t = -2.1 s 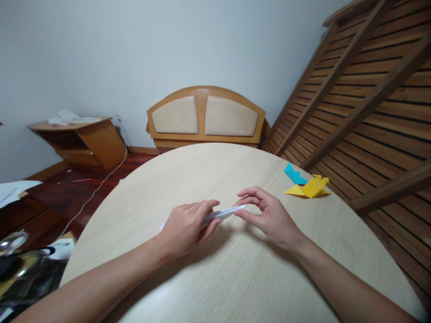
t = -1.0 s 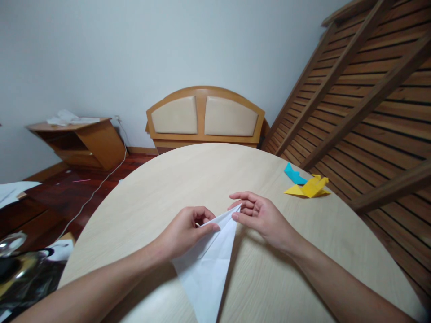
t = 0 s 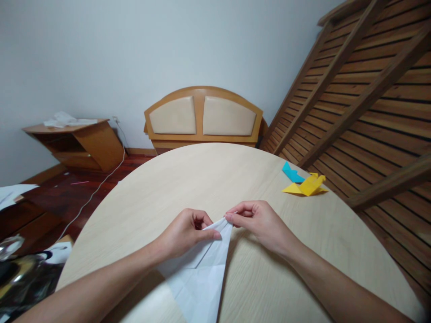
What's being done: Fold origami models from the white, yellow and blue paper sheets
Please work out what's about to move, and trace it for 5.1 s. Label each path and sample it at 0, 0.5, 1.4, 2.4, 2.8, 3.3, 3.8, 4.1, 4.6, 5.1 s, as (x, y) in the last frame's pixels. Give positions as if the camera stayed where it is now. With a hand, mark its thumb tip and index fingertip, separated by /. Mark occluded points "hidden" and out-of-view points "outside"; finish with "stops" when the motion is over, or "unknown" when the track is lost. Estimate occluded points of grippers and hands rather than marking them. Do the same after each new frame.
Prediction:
white folded paper: (203, 265) (203, 267) (213, 263) (207, 254) (204, 252) (203, 247) (218, 253) (215, 273) (216, 286) (219, 288)
left hand: (228, 236)/(213, 236) (228, 238)/(214, 241) (221, 240)/(223, 234) (211, 225)/(215, 226) (209, 224)/(212, 228) (206, 220)/(212, 221) (210, 222)/(223, 214) (222, 221)/(233, 223) (233, 227)/(222, 232) (233, 230)/(222, 233)
right hand: (223, 216)/(224, 218) (222, 216)/(226, 222) (237, 216)/(236, 219) (240, 217)/(239, 221) (240, 218)/(238, 222) (240, 212)/(233, 213) (236, 201)/(238, 194) (230, 208)/(236, 194) (221, 222)/(226, 200) (223, 222)/(226, 198)

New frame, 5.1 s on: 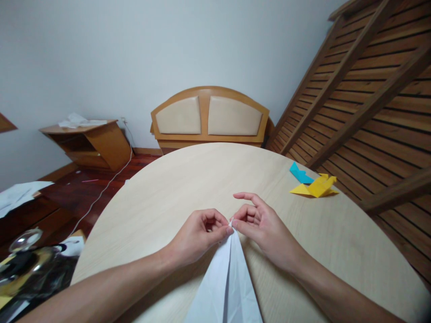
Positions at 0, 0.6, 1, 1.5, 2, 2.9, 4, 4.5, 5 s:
white folded paper: (226, 286) (230, 288) (233, 289) (235, 288) (236, 289) (238, 290) (239, 289) (238, 281) (242, 273)
left hand: (239, 230)/(228, 232) (238, 228)/(229, 234) (239, 230)/(229, 237) (238, 229)/(228, 237) (239, 233)/(229, 240) (241, 231)/(232, 240) (242, 230)/(234, 237) (242, 237)/(231, 241) (236, 233)/(229, 241)
right hand: (229, 221)/(232, 198) (229, 224)/(231, 200) (231, 226)/(230, 201) (230, 228)/(232, 198) (230, 232)/(230, 199) (228, 221)/(230, 200) (228, 223)/(234, 196) (236, 209)/(243, 187) (239, 206)/(244, 188)

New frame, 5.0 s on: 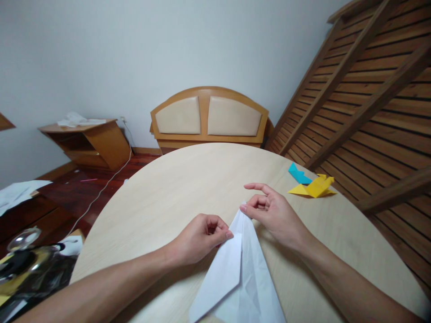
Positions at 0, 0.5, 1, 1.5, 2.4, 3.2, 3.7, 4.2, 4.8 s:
white folded paper: (241, 272) (248, 250) (256, 231) (242, 248) (226, 244) (215, 214) (222, 212) (228, 216) (228, 217)
left hand: (235, 232)/(228, 240) (228, 233)/(223, 243) (217, 232)/(212, 240) (240, 262)/(250, 230) (227, 259)/(230, 240) (212, 226)/(212, 233) (219, 222)/(216, 222) (220, 221)/(224, 218) (220, 223)/(225, 222)
right hand: (238, 206)/(243, 188) (253, 189)/(260, 175) (265, 181)/(273, 171) (247, 195)/(249, 189) (251, 209)/(243, 207) (242, 224)/(241, 226) (242, 218)/(245, 220) (247, 219)/(249, 223) (241, 216)/(245, 195)

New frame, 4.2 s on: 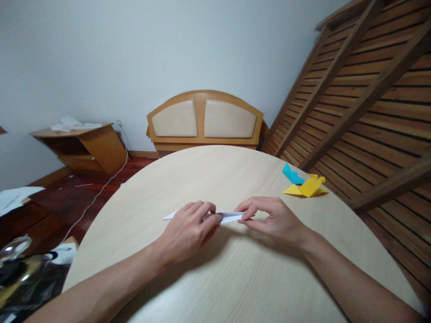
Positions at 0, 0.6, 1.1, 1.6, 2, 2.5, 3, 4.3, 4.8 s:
white folded paper: (223, 217) (223, 218) (217, 222) (202, 254) (198, 264) (196, 269) (207, 248) (231, 222) (232, 236)
left hand: (215, 222)/(220, 220) (215, 225)/(220, 224) (216, 226)/(223, 227) (224, 222)/(230, 232) (228, 224)/(233, 237) (228, 225)/(233, 240) (224, 223)/(224, 236) (222, 224)/(221, 235) (229, 230)/(229, 232)
right hand: (241, 220)/(244, 223) (235, 216)/(240, 195) (232, 214)/(233, 211) (230, 211)/(234, 216) (232, 204)/(229, 210) (247, 187)/(235, 197) (237, 202)/(241, 214) (245, 188)/(248, 195) (233, 198)/(235, 207)

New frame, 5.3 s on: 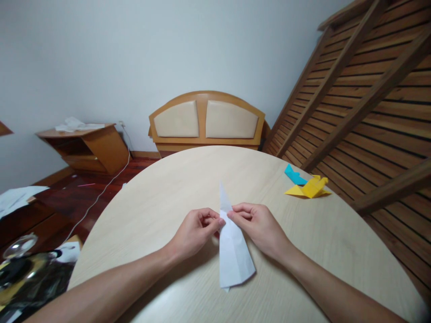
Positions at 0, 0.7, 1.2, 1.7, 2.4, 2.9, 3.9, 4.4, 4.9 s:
white folded paper: (232, 245) (223, 227) (219, 216) (235, 239) (260, 243) (256, 219) (255, 214) (234, 221) (230, 221)
left hand: (229, 219)/(223, 226) (214, 201)/(209, 207) (209, 196)/(202, 202) (224, 213)/(215, 221) (228, 241)/(238, 241) (222, 238)/(228, 234) (217, 230)/(222, 230) (216, 225)/(218, 227) (218, 224)/(219, 227)
right hand: (224, 214)/(222, 216) (224, 217)/(224, 216) (230, 209)/(225, 207) (225, 214)/(224, 218) (242, 232)/(239, 232) (221, 243)/(222, 215) (226, 237)/(224, 210) (233, 226)/(228, 224) (234, 225)/(231, 226)

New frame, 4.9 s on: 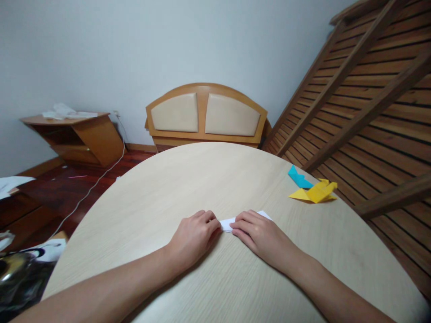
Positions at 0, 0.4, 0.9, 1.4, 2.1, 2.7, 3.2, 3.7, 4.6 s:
white folded paper: (230, 225) (228, 225) (227, 225) (227, 224) (228, 224) (229, 230) (229, 232) (230, 232) (252, 230)
left hand: (217, 229)/(217, 230) (216, 225)/(213, 227) (208, 224)/(206, 228) (204, 223)/(206, 224) (211, 222)/(211, 227) (208, 225)/(207, 231) (218, 227)/(216, 230) (217, 227)/(216, 227) (224, 237)/(223, 235)
right hand: (234, 230)/(231, 230) (233, 225)/(232, 229) (233, 225)/(233, 229) (233, 223)/(233, 228) (234, 223)/(234, 228) (234, 225)/(236, 230) (233, 223)/(236, 229) (237, 222)/(233, 227) (264, 214)/(259, 212)

